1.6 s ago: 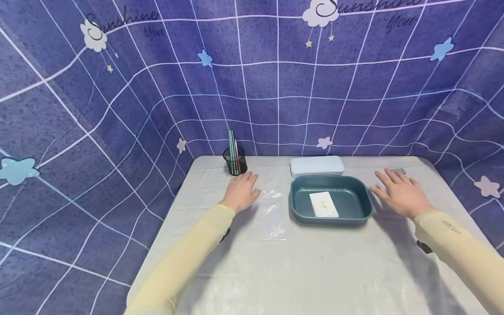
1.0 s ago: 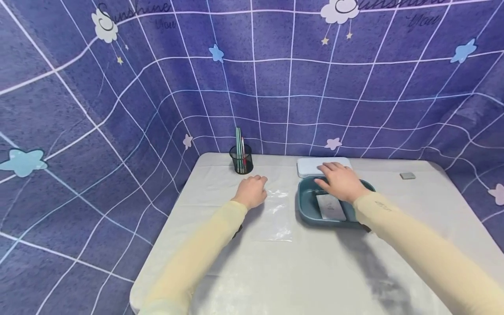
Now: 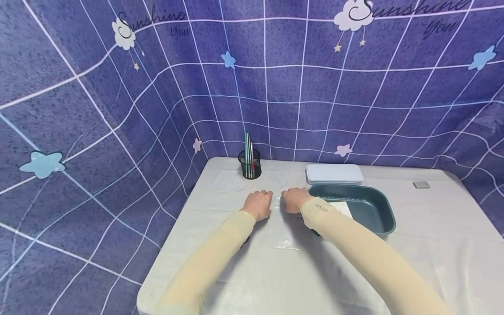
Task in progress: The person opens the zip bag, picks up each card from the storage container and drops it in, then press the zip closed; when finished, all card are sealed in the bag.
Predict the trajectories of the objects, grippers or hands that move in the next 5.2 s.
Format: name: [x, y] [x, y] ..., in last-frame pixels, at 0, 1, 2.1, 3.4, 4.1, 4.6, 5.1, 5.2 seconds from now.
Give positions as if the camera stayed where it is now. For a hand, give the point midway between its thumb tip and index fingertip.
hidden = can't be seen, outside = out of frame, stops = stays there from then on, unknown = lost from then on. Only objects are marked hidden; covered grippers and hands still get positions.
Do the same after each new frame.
clear plastic zip bag: [280, 222] [280, 226] [287, 203] [290, 212] [293, 211] [292, 214] [295, 215] [296, 215]
left hand: [264, 202] [264, 196] [272, 182] [274, 202] [282, 202] [283, 202] [290, 205] [290, 205]
right hand: [280, 201] [287, 197] [298, 189] [297, 207] [297, 212] [288, 207] [290, 203] [292, 204]

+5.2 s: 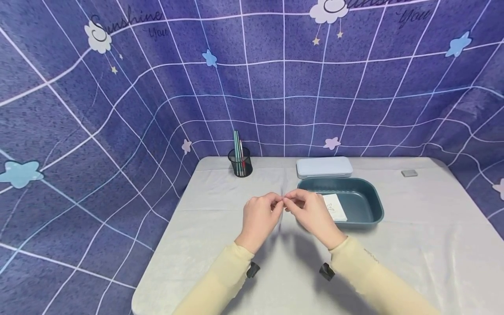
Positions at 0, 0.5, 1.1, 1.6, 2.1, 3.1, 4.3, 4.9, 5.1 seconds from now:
clear plastic zip bag: [282, 211] [285, 209] [285, 202] [287, 203] [283, 204] [283, 204] [286, 205] [290, 204] [290, 204]
left hand: [277, 201] [274, 205] [259, 204] [274, 191] [270, 193] [257, 199] [269, 199] stops
right hand: [278, 200] [283, 203] [298, 200] [290, 203] [287, 201] [299, 200] [293, 202] [317, 190] [322, 188]

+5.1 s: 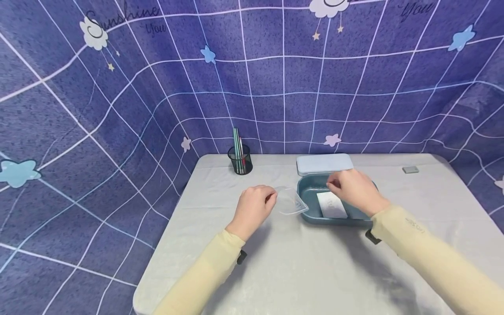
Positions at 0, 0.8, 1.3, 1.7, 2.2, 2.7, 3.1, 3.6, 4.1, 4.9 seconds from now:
white paper card: [332, 206] [332, 206] [328, 205] [329, 205] [332, 205] [335, 205] [337, 203] [341, 204] [340, 203] [307, 202]
right hand: [323, 185] [323, 192] [321, 200] [324, 202] [328, 204] [329, 203] [331, 196] [339, 193] [341, 197] [313, 194]

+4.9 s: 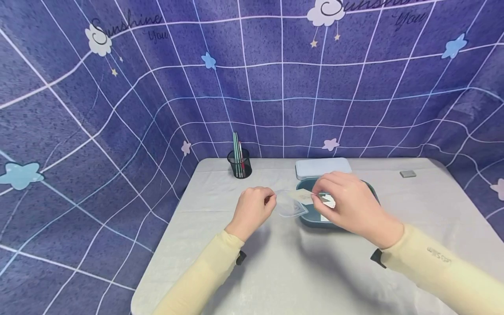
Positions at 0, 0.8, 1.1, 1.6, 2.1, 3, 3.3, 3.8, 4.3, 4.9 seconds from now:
white paper card: [302, 197] [288, 202] [286, 203] [285, 207] stops
right hand: [311, 197] [292, 204] [287, 205] [284, 204] [282, 205] [292, 199] [307, 189] [328, 191] [333, 194] [330, 204]

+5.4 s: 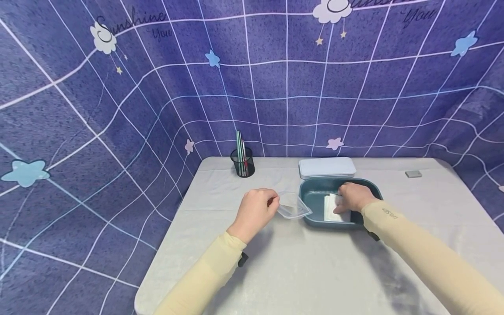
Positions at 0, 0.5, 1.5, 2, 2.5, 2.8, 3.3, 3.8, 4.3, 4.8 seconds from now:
white paper card: [339, 208] [340, 207] [344, 212] [347, 207] hidden [326, 203] [313, 212] [308, 210] [302, 209] [296, 211]
right hand: [333, 205] [334, 199] [337, 202] [334, 192] [327, 189] [318, 192] [308, 201] [302, 205] [293, 206] [289, 204]

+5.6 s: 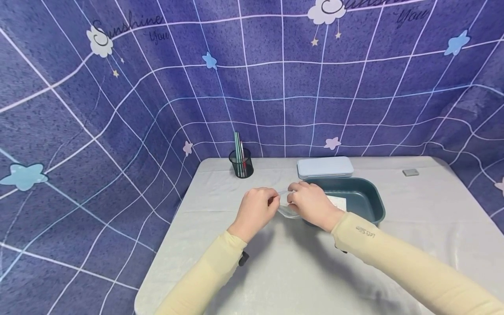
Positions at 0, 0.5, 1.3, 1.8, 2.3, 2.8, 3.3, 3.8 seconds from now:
right hand: [286, 204] [289, 203] [316, 188] [329, 188] [330, 199] [329, 207] [330, 205] [333, 203]

